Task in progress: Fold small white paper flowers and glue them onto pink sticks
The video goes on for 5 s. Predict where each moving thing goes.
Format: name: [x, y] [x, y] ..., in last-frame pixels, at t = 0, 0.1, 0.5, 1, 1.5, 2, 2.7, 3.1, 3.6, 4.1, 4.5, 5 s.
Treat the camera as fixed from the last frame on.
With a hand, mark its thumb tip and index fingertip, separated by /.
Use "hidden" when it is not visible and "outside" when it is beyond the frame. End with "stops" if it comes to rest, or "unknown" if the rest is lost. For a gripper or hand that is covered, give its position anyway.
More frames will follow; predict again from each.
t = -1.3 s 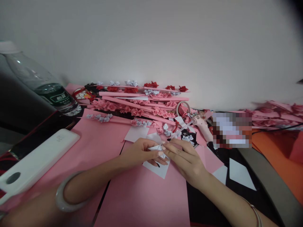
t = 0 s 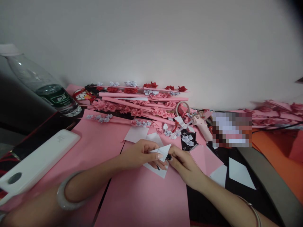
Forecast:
small white folded paper: [162, 152] [163, 153] [163, 160] [164, 160] [166, 156] [165, 158] [162, 147] [161, 151] [160, 150] [162, 154] [162, 156] [163, 157]
left hand: [163, 156]/[165, 160] [164, 159]/[166, 162] [166, 165]/[167, 168] [164, 164]/[163, 172] [165, 158]/[163, 170] [163, 149]/[164, 162] [160, 145]/[161, 138] [162, 150]/[161, 146] [161, 148]/[163, 141] [164, 159]/[167, 150] [164, 162]/[168, 151] [165, 161]/[169, 151]
right hand: [169, 157]/[167, 162] [169, 157]/[169, 163] [165, 158]/[168, 170] [164, 161]/[163, 172] [162, 163]/[165, 171] [164, 162]/[164, 167] [173, 152]/[169, 145] [169, 159]/[164, 159] [169, 158]/[161, 155] [168, 155]/[169, 159] [170, 154]/[169, 157] [170, 154]/[171, 157]

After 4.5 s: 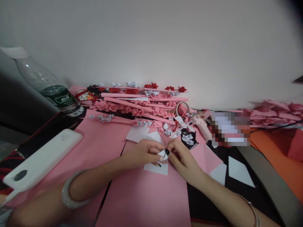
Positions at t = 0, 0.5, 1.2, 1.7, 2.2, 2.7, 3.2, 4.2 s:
small white folded paper: [163, 154] [163, 156] [163, 154] [162, 154] [161, 156] [162, 152] [162, 153] [163, 146]
left hand: [165, 160]/[169, 149] [165, 159]/[170, 149] [165, 159]/[169, 145] [167, 167]/[169, 148] [166, 168]/[172, 149] [165, 163]/[169, 145] [165, 163]/[168, 148] [164, 151]/[165, 155]
right hand: [171, 152]/[169, 155] [171, 152]/[171, 155] [169, 153]/[170, 162] [167, 157]/[170, 164] [166, 159]/[169, 167] [170, 154]/[174, 163] [170, 154]/[174, 162] [174, 149]/[170, 146]

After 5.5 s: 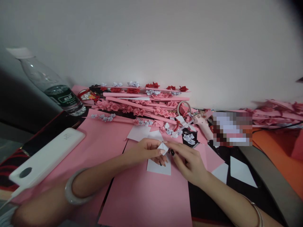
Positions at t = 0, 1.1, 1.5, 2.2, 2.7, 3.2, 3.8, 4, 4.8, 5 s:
small white folded paper: [163, 148] [165, 157] [165, 156] [168, 155] [165, 153] [165, 156] [165, 156] [165, 155] [166, 149] [166, 149]
left hand: [166, 152]/[167, 157] [169, 165]/[167, 165] [167, 163]/[165, 166] [169, 161]/[166, 163] [167, 159]/[161, 163] [165, 159]/[158, 163] [163, 158]/[156, 161] [163, 158]/[156, 160] [165, 151]/[169, 152] [166, 151]/[170, 150]
right hand: [176, 153]/[167, 145] [170, 155]/[174, 165] [170, 155]/[173, 162] [174, 154]/[179, 165] [172, 155]/[164, 148] [170, 156]/[162, 150] [173, 156]/[162, 149] [173, 155]/[162, 149] [174, 151]/[166, 145] [175, 150]/[167, 145]

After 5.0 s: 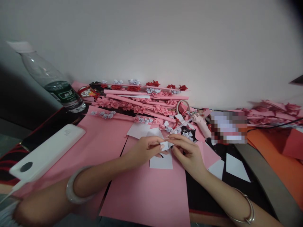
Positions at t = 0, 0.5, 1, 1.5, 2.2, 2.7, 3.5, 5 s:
left hand: [166, 147]/[170, 147] [167, 147]/[169, 148] [165, 141]/[166, 145] [166, 147]/[167, 146] [168, 157]/[167, 147] [166, 153]/[167, 145] [162, 147]/[169, 141] [166, 146]/[164, 162]
right hand: [174, 146]/[167, 141] [171, 148]/[166, 145] [172, 152]/[163, 143] [176, 150]/[166, 142] [170, 152]/[174, 162] [171, 150]/[177, 160] [170, 155]/[174, 160] [170, 153]/[171, 161]

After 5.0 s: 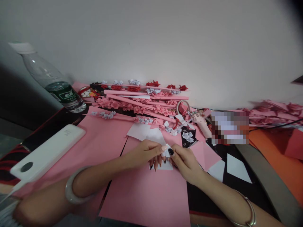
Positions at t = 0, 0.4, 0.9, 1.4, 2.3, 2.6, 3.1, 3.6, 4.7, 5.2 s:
left hand: [166, 146]/[164, 162] [167, 150]/[162, 163] [167, 151]/[162, 164] [169, 156]/[164, 164] [166, 149]/[164, 165] [167, 154]/[162, 166] [159, 160]/[158, 163] [164, 150]/[161, 153] [162, 150]/[155, 159] [165, 150]/[167, 158]
right hand: [171, 153]/[171, 161] [170, 153]/[171, 162] [171, 153]/[171, 163] [171, 152]/[171, 163] [171, 153]/[172, 163] [170, 152]/[174, 162] [166, 161]/[169, 165] [170, 152]/[172, 163] [173, 149]/[168, 142] [173, 149]/[167, 146]

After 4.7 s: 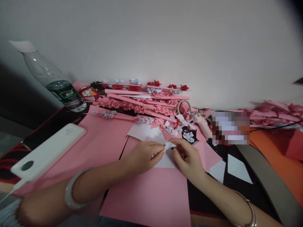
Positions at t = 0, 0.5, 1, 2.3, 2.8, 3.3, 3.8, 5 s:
small white folded paper: [169, 146] [167, 149] [164, 149] [167, 158] [170, 152] [166, 147] [167, 150] [165, 151]
left hand: [163, 150]/[156, 159] [166, 150]/[168, 158] [165, 143]/[170, 150] [170, 159]/[175, 165] [169, 153]/[173, 159] [164, 146]/[169, 144] [163, 149]/[171, 143] [161, 150]/[172, 146]
right hand: [174, 149]/[169, 142] [174, 149]/[168, 146] [173, 153]/[166, 144] [169, 152]/[172, 163] [174, 148]/[179, 159] [172, 151]/[176, 158] [172, 154]/[176, 161] [170, 157]/[172, 163]

